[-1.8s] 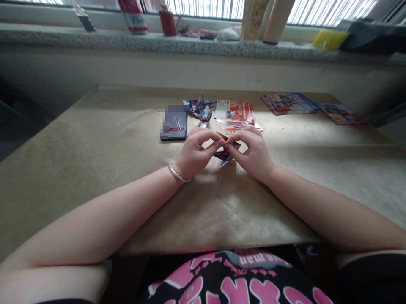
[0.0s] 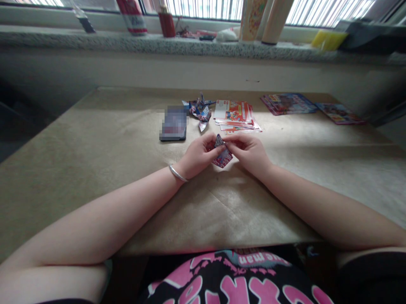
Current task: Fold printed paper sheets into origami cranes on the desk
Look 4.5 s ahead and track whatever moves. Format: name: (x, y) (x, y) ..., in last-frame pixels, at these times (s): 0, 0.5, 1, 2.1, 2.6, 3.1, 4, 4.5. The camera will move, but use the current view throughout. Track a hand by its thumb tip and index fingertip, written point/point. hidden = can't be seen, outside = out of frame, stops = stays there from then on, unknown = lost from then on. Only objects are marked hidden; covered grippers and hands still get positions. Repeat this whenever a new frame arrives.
partly folded printed paper crane: (221, 152) (218, 151) (217, 150) (224, 140) (227, 140) (224, 145) stops
left hand: (228, 148)/(220, 149) (227, 141)/(213, 145) (227, 141)/(217, 143) (227, 155)/(225, 155) (219, 147)/(217, 156) (219, 152)/(218, 141) (220, 156)/(224, 157) (217, 158)/(227, 155)
right hand: (225, 144)/(221, 142) (218, 148)/(220, 147) (217, 151)/(222, 148) (225, 141)/(230, 140) (225, 142)/(232, 139) (226, 150)/(230, 147) (225, 152)/(225, 146) (225, 154)/(228, 142)

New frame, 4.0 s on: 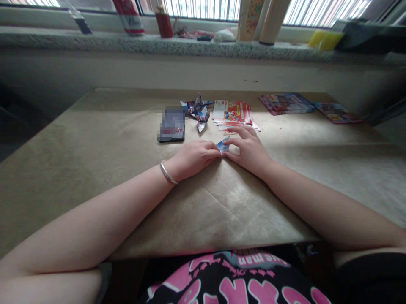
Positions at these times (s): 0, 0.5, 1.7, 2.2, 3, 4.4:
left hand: (219, 156)/(222, 158) (215, 158)/(225, 155) (220, 158)/(217, 155) (212, 148)/(213, 144) (217, 152)/(218, 152) (211, 147)/(212, 143)
right hand: (223, 152)/(223, 146) (223, 154)/(226, 142) (225, 155)/(223, 152) (227, 147)/(225, 148) (225, 152)/(224, 151) (235, 143)/(232, 142)

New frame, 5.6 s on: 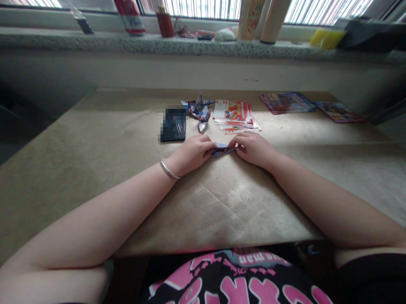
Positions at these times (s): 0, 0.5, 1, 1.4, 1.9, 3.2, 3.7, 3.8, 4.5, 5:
left hand: (213, 150)/(217, 151) (213, 153)/(220, 153) (217, 159)/(224, 153) (220, 157)/(224, 152) (221, 152)/(221, 151) (218, 148)/(217, 143) (218, 149)/(218, 142) (217, 148)/(218, 142) (217, 149)/(220, 148) (214, 152)/(221, 152)
right hand: (237, 148)/(229, 149) (241, 149)/(234, 152) (244, 139)/(238, 140) (227, 150)/(226, 151) (225, 149)/(225, 137) (228, 147)/(227, 141) (228, 147)/(228, 142) (228, 147)/(227, 140) (228, 146)/(227, 147) (233, 149)/(224, 151)

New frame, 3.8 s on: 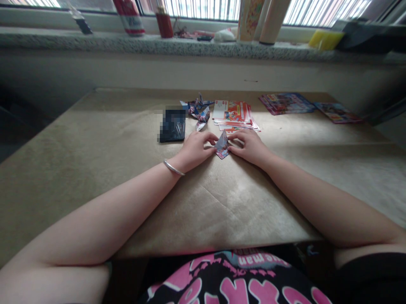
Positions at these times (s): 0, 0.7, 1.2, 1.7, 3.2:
left hand: (217, 149)/(217, 143) (216, 150)/(219, 149) (214, 153)/(221, 153) (214, 154)/(220, 154) (217, 159)/(227, 153)
right hand: (227, 148)/(226, 141) (227, 147)/(227, 148) (233, 149)/(223, 152) stops

